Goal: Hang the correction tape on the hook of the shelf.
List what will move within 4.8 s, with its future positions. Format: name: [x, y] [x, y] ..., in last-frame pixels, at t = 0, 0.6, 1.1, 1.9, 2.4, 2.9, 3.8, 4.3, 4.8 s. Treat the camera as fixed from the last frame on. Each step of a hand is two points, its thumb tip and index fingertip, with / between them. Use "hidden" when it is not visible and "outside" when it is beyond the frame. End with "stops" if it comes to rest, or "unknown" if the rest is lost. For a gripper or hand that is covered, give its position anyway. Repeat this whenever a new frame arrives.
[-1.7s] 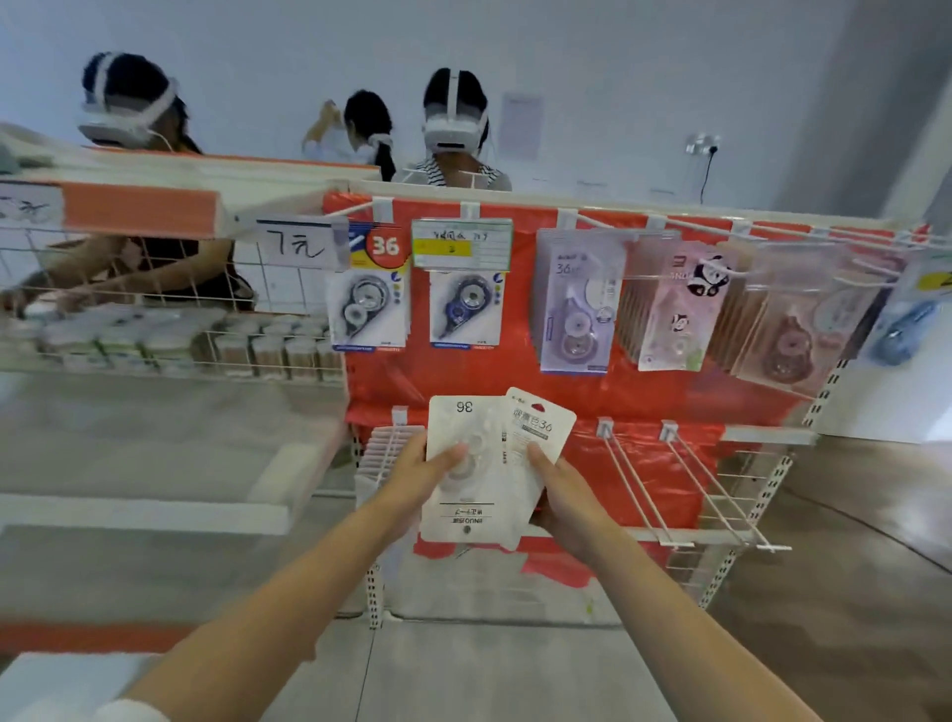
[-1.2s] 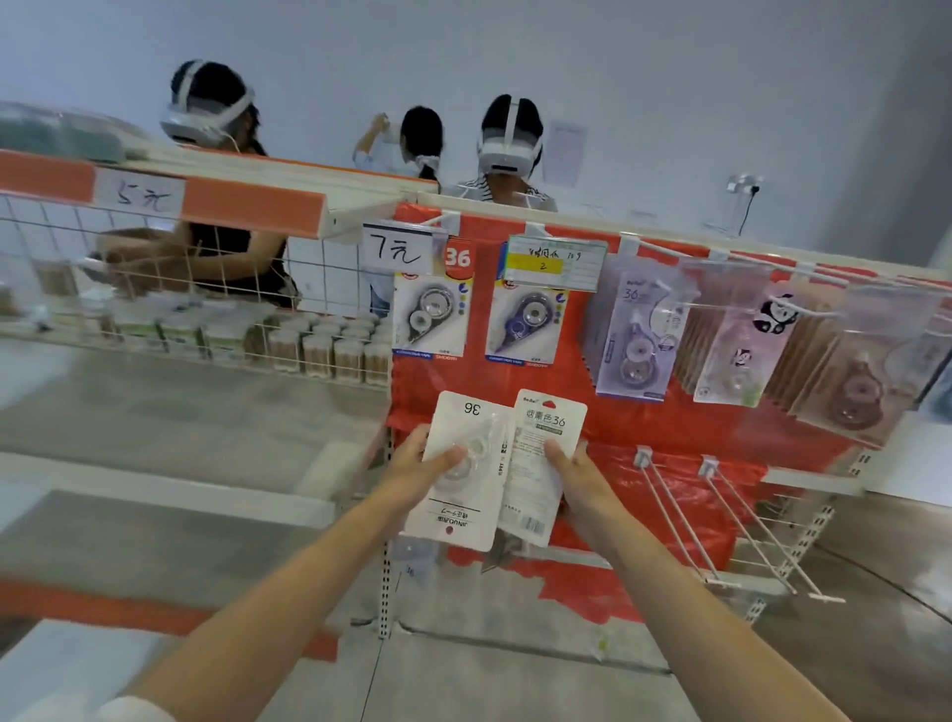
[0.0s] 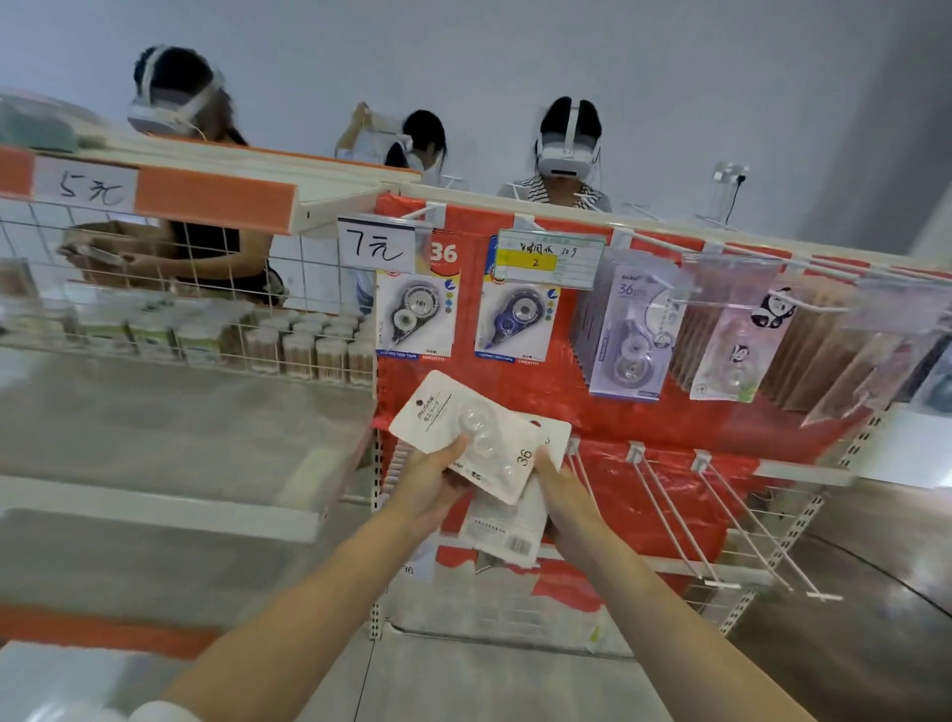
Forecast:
white correction tape pack: [469, 436] [477, 479] [486, 471] [477, 472] [458, 463] [477, 495] [470, 506] [453, 503] [463, 501]
gray-brown correction tape pack: [515, 503] [531, 477] [527, 494] [548, 482] [570, 501] [587, 582] [536, 629] [529, 558] [513, 536]
left hand: [469, 440]/[469, 414] [458, 462]/[468, 459] [469, 464]/[484, 460] [454, 455]/[465, 452] [437, 449]/[447, 446] [457, 482]/[469, 479] [451, 494]/[461, 490] [431, 491]/[444, 490] [440, 491]/[454, 489]
right hand: [534, 445]/[511, 450] [537, 438]/[494, 439] [515, 446]/[491, 462] [528, 461]/[567, 474] [565, 491]/[586, 498] [577, 569]/[597, 548] [539, 615]/[542, 597] [525, 555]/[538, 538] [558, 526]/[546, 498]

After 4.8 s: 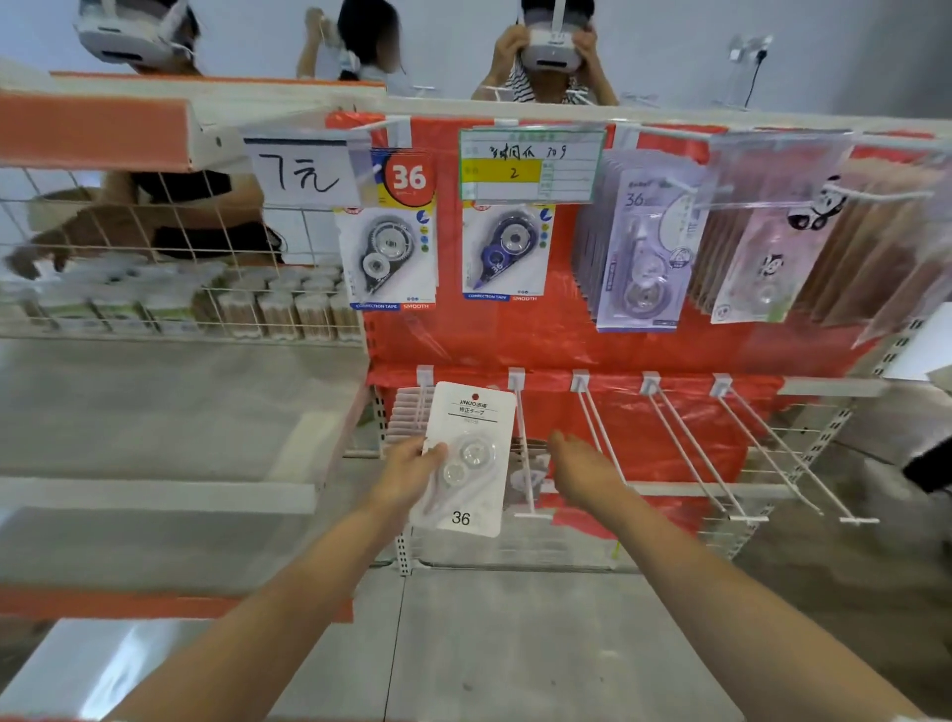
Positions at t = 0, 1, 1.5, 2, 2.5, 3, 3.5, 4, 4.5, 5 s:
white correction tape pack: [466, 459] [475, 541] [443, 566] [440, 511] [420, 502] stops
left hand: [441, 450]/[455, 446] [372, 480]/[375, 464] [364, 484]/[367, 468] [365, 477]/[369, 457] [425, 457]/[426, 440] [593, 483]/[585, 458] [766, 517]/[753, 487] [942, 638]/[918, 606] outside outside
right hand: [570, 472]/[556, 443] [466, 519]/[475, 480] [429, 545]/[449, 508] [434, 491]/[462, 456] [494, 450]/[491, 428] [655, 442]/[640, 411] [842, 482]/[811, 436] outside outside outside

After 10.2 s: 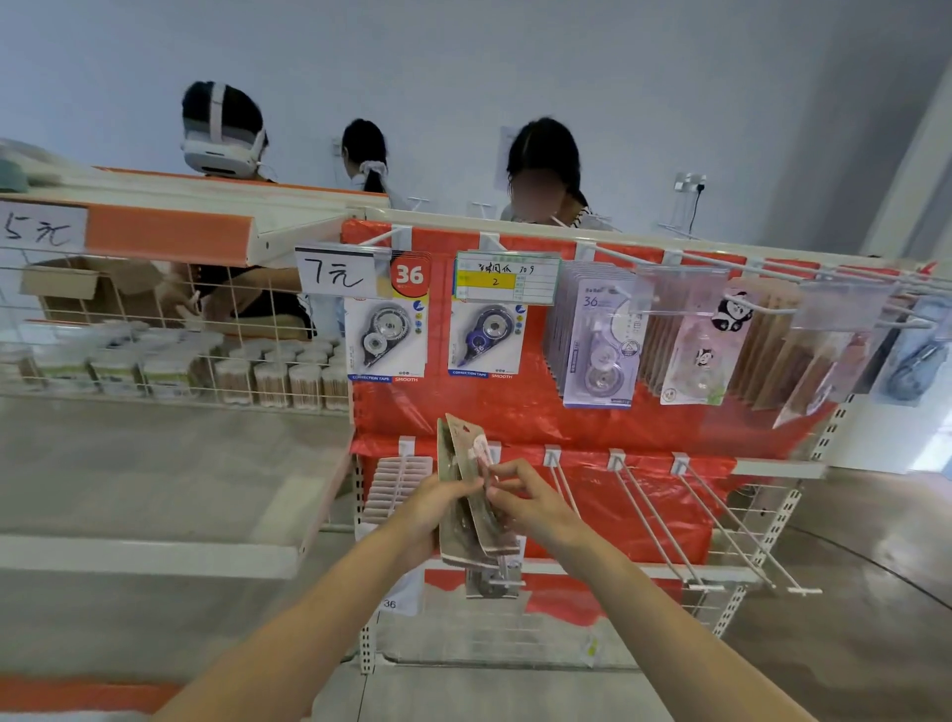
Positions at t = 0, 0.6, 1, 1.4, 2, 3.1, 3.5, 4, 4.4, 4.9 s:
gray-brown correction tape pack: [483, 485] [540, 498] [553, 510] [567, 593] [554, 645] [527, 580] stops
gray-brown correction tape pack: [455, 499] [460, 492] [444, 493] [442, 525] [447, 547] [459, 532] [496, 513] [553, 576] [556, 648] [523, 636]
left hand: [484, 486]/[496, 478] [485, 489]/[486, 475] [453, 489]/[452, 471] [454, 522]/[448, 509] [462, 550]/[451, 531] [466, 527]/[466, 515] [504, 509]/[511, 487] [498, 539]/[494, 524] [487, 530]/[486, 518] [479, 536]/[481, 524]
right hand: [482, 490]/[483, 479] [523, 497]/[538, 482] [535, 510]/[550, 486] [546, 572]/[567, 539] [520, 639]/[530, 611] [541, 531]/[531, 506] [512, 524]/[515, 487] [557, 577]/[565, 542] [565, 657]/[565, 613] [528, 642]/[535, 603]

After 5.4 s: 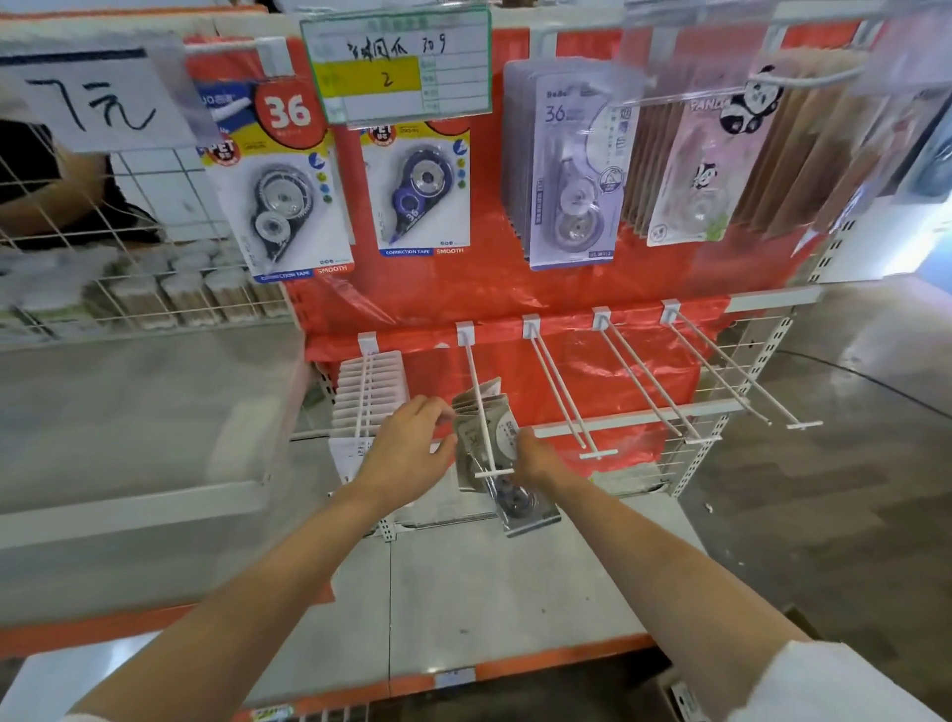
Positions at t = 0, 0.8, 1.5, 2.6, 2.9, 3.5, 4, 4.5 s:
gray-brown correction tape pack: [507, 469] [481, 460] stops
blue correction tape pack: hidden hidden [734, 687] [734, 687] [719, 679] [780, 707] [867, 669] [925, 573]
blue correction tape pack: hidden hidden [708, 705] [708, 705] [727, 716] outside [927, 713] outside
left hand: [451, 430]/[454, 416] [572, 418]/[565, 397] [930, 566]/[896, 533] [737, 697]/[739, 684] [725, 697]/[734, 684] [757, 694]/[759, 691] [873, 668]/[876, 633] outside
right hand: [506, 471]/[518, 439] [624, 400]/[601, 364] outside [739, 712]/[744, 717] [717, 683]/[723, 704] outside [907, 679]/[894, 672] outside

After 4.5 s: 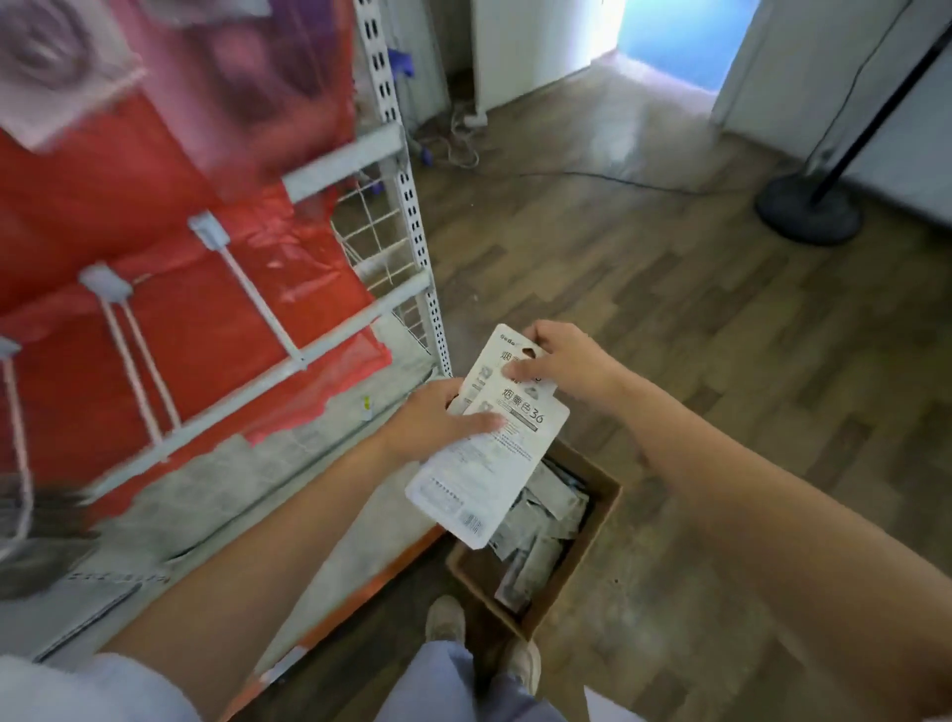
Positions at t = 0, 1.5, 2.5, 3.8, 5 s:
blue correction tape pack: [485, 454] outside outside outside outside
blue correction tape pack: [501, 365] outside outside outside [122, 561]
left hand: [506, 424]/[500, 409] outside outside outside outside
right hand: [500, 373]/[518, 359] outside outside outside [97, 579]/[109, 522]

